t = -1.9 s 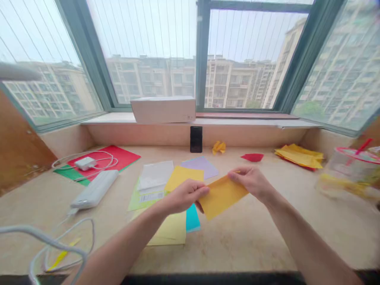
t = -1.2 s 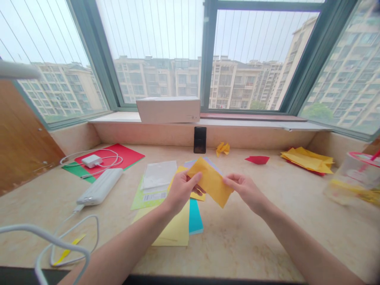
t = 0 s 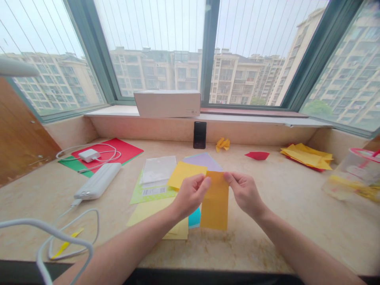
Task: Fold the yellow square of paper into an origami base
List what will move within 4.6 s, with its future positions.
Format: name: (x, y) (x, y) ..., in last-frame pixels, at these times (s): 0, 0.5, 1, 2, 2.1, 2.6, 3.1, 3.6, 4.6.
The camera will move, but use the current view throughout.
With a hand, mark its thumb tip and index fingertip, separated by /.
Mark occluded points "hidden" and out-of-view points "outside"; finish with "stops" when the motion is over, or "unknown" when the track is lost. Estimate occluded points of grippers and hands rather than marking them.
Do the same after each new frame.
yellow origami paper: (215, 201) (214, 182) (215, 192) (213, 184) (213, 184) (208, 175) (206, 172) (215, 185) (216, 190)
left hand: (213, 180)/(208, 193) (214, 179)/(217, 183) (212, 179)/(215, 190) (214, 181)/(213, 183) (215, 182)/(214, 181) (209, 175)/(211, 189) (205, 173)/(212, 185) (207, 177)/(207, 169) (208, 181)/(211, 183)
right hand: (225, 174)/(215, 177) (220, 181)/(214, 175) (224, 187)/(219, 186) (220, 178)/(217, 183) (220, 178)/(218, 183) (216, 184)/(217, 192) (218, 183)/(215, 184) (226, 179)/(225, 181) (226, 179)/(223, 180)

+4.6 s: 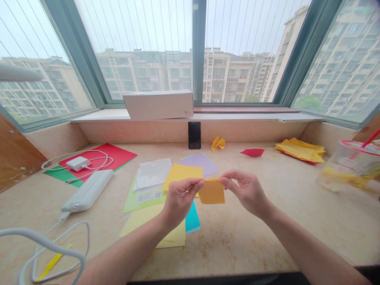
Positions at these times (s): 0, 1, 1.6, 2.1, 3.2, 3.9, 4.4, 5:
yellow origami paper: (212, 192) (211, 192) (211, 192) (213, 194) (207, 178) (207, 178) (202, 189) (212, 195)
left hand: (203, 183)/(207, 185) (204, 182)/(205, 184) (204, 183)/(204, 186) (203, 183)/(206, 193) (206, 178)/(210, 193) (203, 179)/(204, 203) (198, 176)/(195, 201) (211, 191)/(205, 210)
right hand: (221, 180)/(219, 181) (217, 183)/(214, 183) (217, 182)/(213, 183) (218, 180)/(214, 183) (215, 179)/(214, 185) (215, 179)/(216, 187) (209, 186)/(213, 195) (216, 179)/(211, 190)

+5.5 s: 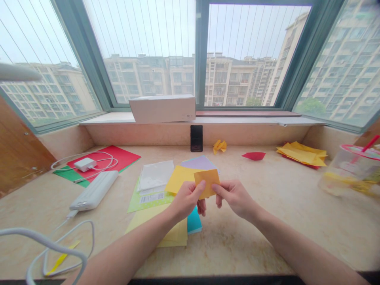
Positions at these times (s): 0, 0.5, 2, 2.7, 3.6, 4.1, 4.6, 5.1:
yellow origami paper: (207, 183) (207, 183) (209, 179) (211, 194) (214, 182) (209, 181) (212, 193) (211, 203)
left hand: (207, 181)/(207, 204) (205, 179)/(205, 205) (204, 178)/(206, 191) (206, 182)/(203, 199) (212, 189)/(210, 175) (203, 180)/(203, 174) (208, 191)/(207, 174) (211, 195)/(211, 198)
right hand: (212, 184)/(217, 204) (215, 183)/(214, 202) (216, 185)/(220, 179) (218, 182)/(211, 185) (223, 173)/(219, 170) (212, 193)/(209, 188) (218, 185)/(214, 192) (220, 180)/(219, 184)

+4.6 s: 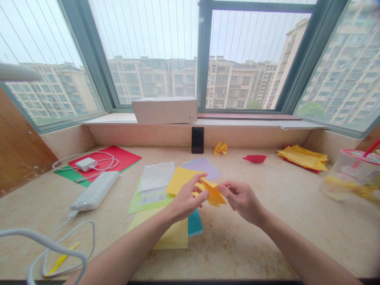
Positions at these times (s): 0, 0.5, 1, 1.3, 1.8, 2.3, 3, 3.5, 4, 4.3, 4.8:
yellow origami paper: (214, 195) (213, 205) (209, 204) (210, 203) (210, 207) (208, 208) (213, 205) (219, 204) (218, 199) (217, 200) (218, 212)
left hand: (210, 193)/(209, 176) (213, 197)/(212, 200) (212, 193)/(213, 198) (213, 193)/(216, 197) (209, 187)/(215, 196) (210, 187)/(211, 198) (211, 187)/(215, 199) (215, 194)/(220, 209) (213, 189)/(221, 198) (215, 190)/(218, 200) (217, 197)/(210, 211)
right hand: (219, 187)/(215, 194) (222, 183)/(221, 187) (219, 191)/(213, 186) (217, 194)/(211, 185) (224, 195)/(211, 193) (224, 196)/(214, 200) (224, 186)/(223, 166) (224, 185)/(225, 162) (221, 186)/(217, 174) (221, 188)/(218, 176) (221, 185)/(218, 183)

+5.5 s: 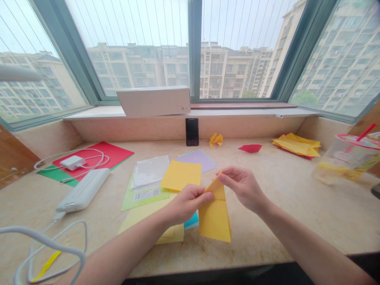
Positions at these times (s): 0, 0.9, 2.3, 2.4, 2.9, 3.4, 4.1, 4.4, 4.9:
yellow origami paper: (215, 211) (210, 198) (205, 181) (208, 186) (202, 193) (206, 195) (208, 183) (215, 183) (213, 184)
left hand: (216, 195)/(211, 208) (210, 184)/(208, 197) (205, 182)/(207, 185) (208, 187)/(209, 193) (203, 176)/(204, 189) (200, 175)/(206, 192) (198, 172)/(200, 178) (208, 181)/(206, 186) (209, 180)/(212, 189)
right hand: (218, 177)/(217, 178) (213, 180)/(212, 188) (218, 180)/(212, 169) (213, 180)/(215, 161) (216, 186)/(201, 183) (216, 187)/(207, 186) (212, 184)/(216, 155) (215, 175)/(210, 169) (217, 172)/(208, 178)

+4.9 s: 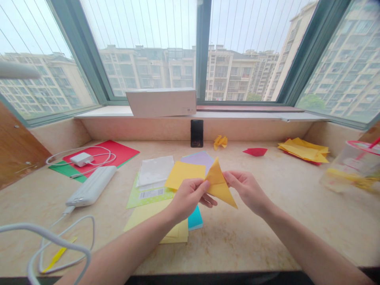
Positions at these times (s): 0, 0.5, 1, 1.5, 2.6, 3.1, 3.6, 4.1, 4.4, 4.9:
yellow origami paper: (218, 185) (217, 184) (225, 201) (225, 202) (219, 189) (223, 197) (226, 202) (218, 182) (218, 186) (213, 172)
left hand: (215, 181)/(217, 191) (216, 183)/(215, 190) (223, 197)/(217, 208) (222, 200)/(216, 210) (215, 184)/(212, 197) (217, 193)/(212, 205) (221, 195)/(215, 208) (211, 179)/(209, 188) (209, 176)/(209, 176) (214, 183)/(207, 170)
right hand: (224, 174)/(214, 179) (221, 179)/(213, 181) (226, 175)/(219, 176) (226, 178)/(221, 178) (218, 183)/(210, 187) (221, 177)/(215, 180) (230, 167)/(219, 174) (218, 179)/(213, 181) (221, 181)/(212, 179) (219, 176)/(213, 165)

